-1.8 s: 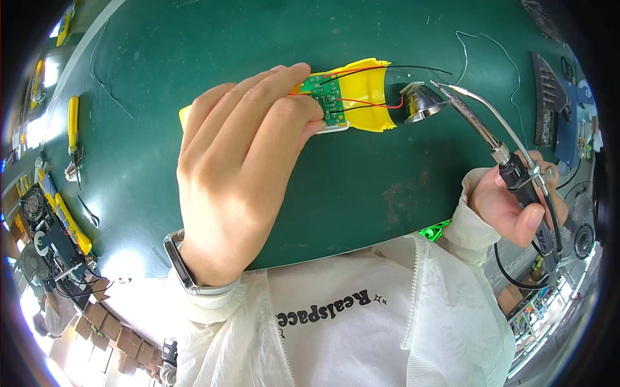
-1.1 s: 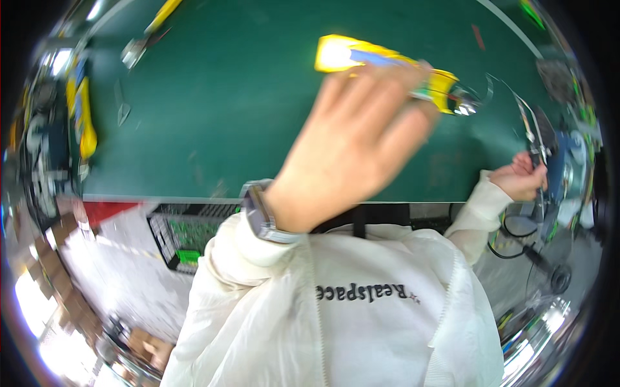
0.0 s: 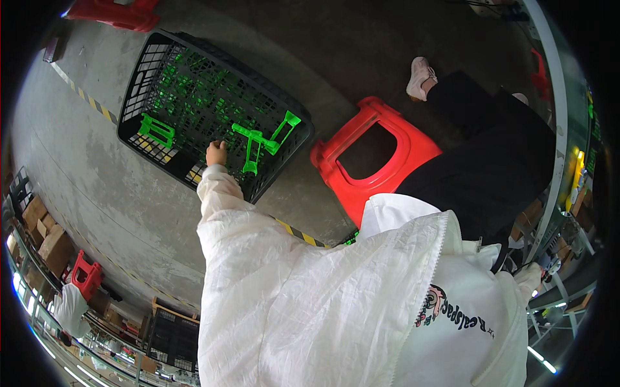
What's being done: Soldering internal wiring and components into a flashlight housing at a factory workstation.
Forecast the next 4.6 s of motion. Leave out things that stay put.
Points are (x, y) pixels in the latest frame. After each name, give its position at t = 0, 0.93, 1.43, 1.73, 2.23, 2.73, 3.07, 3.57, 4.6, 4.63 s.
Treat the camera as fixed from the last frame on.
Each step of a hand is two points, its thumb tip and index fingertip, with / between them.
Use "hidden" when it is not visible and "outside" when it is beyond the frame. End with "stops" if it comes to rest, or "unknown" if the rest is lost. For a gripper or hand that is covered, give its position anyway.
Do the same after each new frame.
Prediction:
soldering iron with solder feed tube: hidden hidden hidden hidden (551, 271) (558, 243) (559, 242) (556, 245) (576, 207) (576, 206)
green housing half with black panel: (158, 127) (158, 127) (174, 125) (185, 103) (574, 138) hidden hidden (595, 166) (574, 168) (574, 168)
green housing half with black panel: (154, 135) (154, 135) (170, 130) (177, 106) (568, 152) hidden hidden hidden hidden hidden
left hand: (224, 140)/(217, 141) (197, 137)/(189, 135) (196, 128)/(185, 132) (208, 111)/(199, 118) (493, 193)/(520, 191) unknown
right hand: (545, 274)/(543, 266) (585, 229)/(582, 220) (587, 246)/(584, 238) (574, 267)/(572, 257) (547, 284)/(543, 276) (558, 254)/(557, 245) (559, 255)/(559, 243) (556, 258)/(558, 248) (577, 223)/(580, 211) (577, 223)/(580, 212)

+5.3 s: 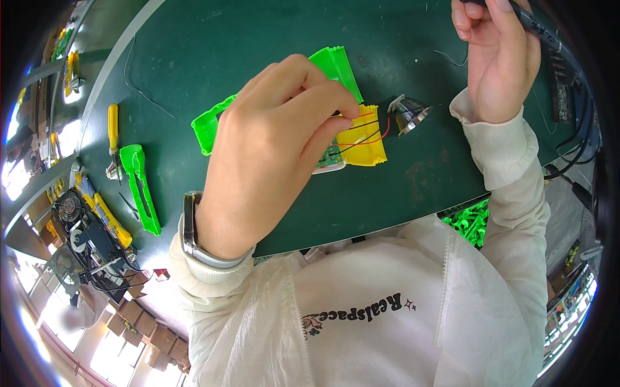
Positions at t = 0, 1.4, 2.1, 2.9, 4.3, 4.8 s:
soldering iron with solder feed tube: (518, 14) (490, 34) (478, 52) (449, 45) stops
left hand: (331, 119)/(337, 108) (294, 108)/(295, 93) (300, 106)/(303, 96) (297, 100)/(296, 95) (292, 100)/(289, 96) unknown
right hand: outside (541, 50)/(514, 15) (529, 51)/(500, 27) (484, 22)/(460, 8) (478, 25)/(472, 13) (473, 25)/(463, 11)

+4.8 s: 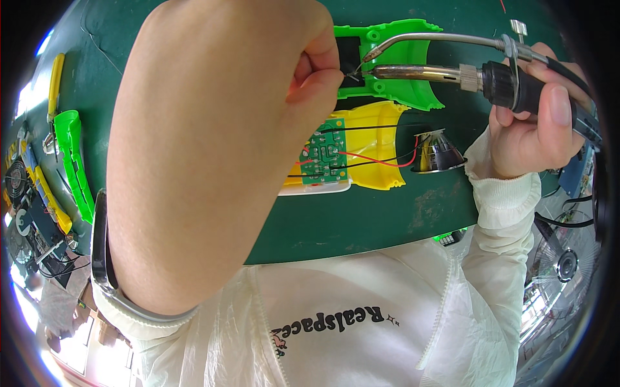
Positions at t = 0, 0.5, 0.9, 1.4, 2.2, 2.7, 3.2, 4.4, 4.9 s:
soldering iron with solder feed tube: (503, 84) (504, 87) (502, 87) (500, 84) (505, 93) (506, 105) (508, 104) (514, 108) (510, 99)
right hand: (540, 81)/(536, 63) (560, 104)/(537, 69) (561, 106)/(537, 71) (558, 98)/(531, 61) (563, 115)/(539, 77) (564, 135)/(552, 94) (564, 141)/(554, 98) (565, 148)/(554, 108) (564, 122)/(551, 84)

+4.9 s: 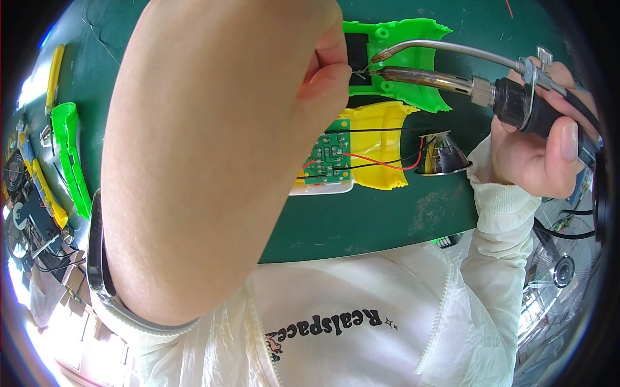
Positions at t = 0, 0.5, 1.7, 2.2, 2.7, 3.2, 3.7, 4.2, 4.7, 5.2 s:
soldering iron with solder feed tube: (513, 104) (515, 101) (508, 97) (534, 105) (538, 107) (535, 105) (536, 101) (524, 97) (490, 96) (491, 95)
right hand: (567, 129)/(555, 90) (567, 129)/(545, 87) (567, 126)/(546, 87) (581, 133)/(559, 96) (582, 130)/(556, 93) (582, 131)/(562, 95) (577, 127)/(562, 89) (575, 126)/(555, 85) (548, 116)/(534, 81) (560, 117)/(538, 78)

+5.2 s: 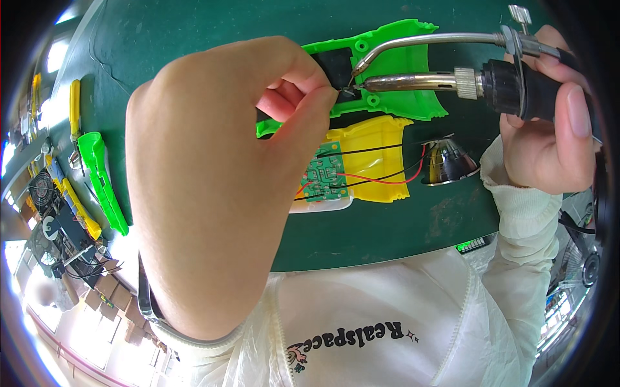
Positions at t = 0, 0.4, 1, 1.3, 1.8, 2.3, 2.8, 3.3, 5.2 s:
soldering iron with solder feed tube: (504, 87) (509, 90) (515, 94) (536, 92) (538, 87) (536, 85) (549, 68) hidden (531, 63)
green housing half with black panel: (333, 70) (333, 70) (333, 70) (333, 70) (333, 70) (333, 70) (333, 70) (292, 90) (351, 104)
right hand: (576, 102)/(548, 61) (578, 111)/(549, 69) (582, 114)/(556, 71) unknown

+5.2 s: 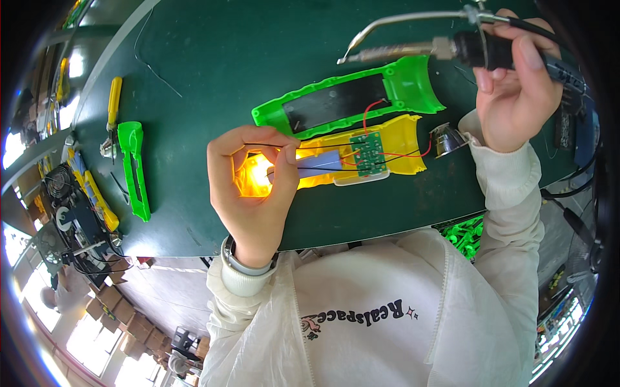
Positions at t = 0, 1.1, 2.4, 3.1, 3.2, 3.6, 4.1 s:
soldering iron with solder feed tube: (475, 49) (473, 28) (472, 36) (451, 56) (452, 60) (469, 59) (471, 57)
left hand: (287, 151)/(269, 138) (303, 132)/(302, 120) (290, 131)/(296, 122) (312, 129)/(298, 130) (316, 132)/(302, 132) (303, 133)/(292, 135) (300, 135)/(288, 135)
right hand: (530, 53)/(508, 29) (527, 21)/outside (499, 17)/outside (511, 35)/(471, 12) (512, 42)/(472, 16) (524, 34)/(487, 7) (526, 30)/(485, 4)

